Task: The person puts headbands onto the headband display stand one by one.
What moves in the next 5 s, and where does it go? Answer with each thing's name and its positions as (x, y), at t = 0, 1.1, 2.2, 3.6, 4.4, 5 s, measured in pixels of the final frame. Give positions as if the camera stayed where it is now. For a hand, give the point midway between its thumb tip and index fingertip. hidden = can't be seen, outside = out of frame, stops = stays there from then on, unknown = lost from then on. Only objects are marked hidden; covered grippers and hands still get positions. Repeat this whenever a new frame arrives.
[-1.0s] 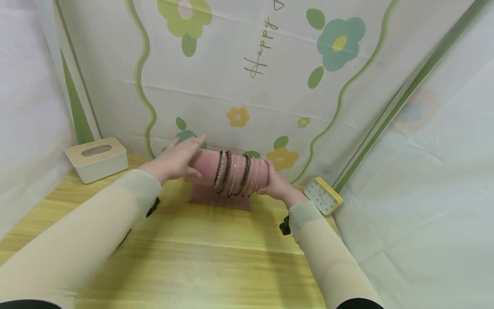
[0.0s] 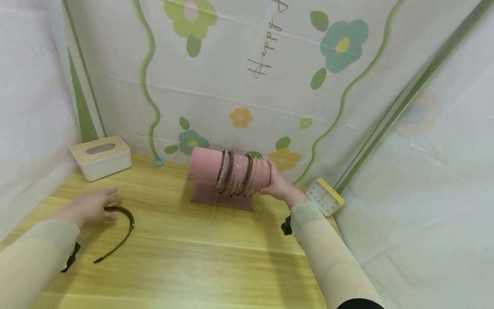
dark brown toothed headband: (120, 210) (139, 196) (149, 171) (190, 157) (199, 165) (206, 167)
left hand: (116, 211) (126, 195) (150, 174) (187, 142) (203, 139) (208, 145)

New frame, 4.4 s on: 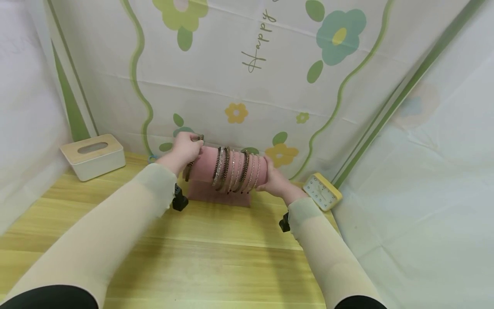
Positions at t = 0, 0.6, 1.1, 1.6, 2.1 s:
dark brown toothed headband: (191, 163) (196, 166) (197, 161) (203, 164) (207, 164)
left hand: (198, 137) (203, 143) (198, 138) (201, 151) (207, 155)

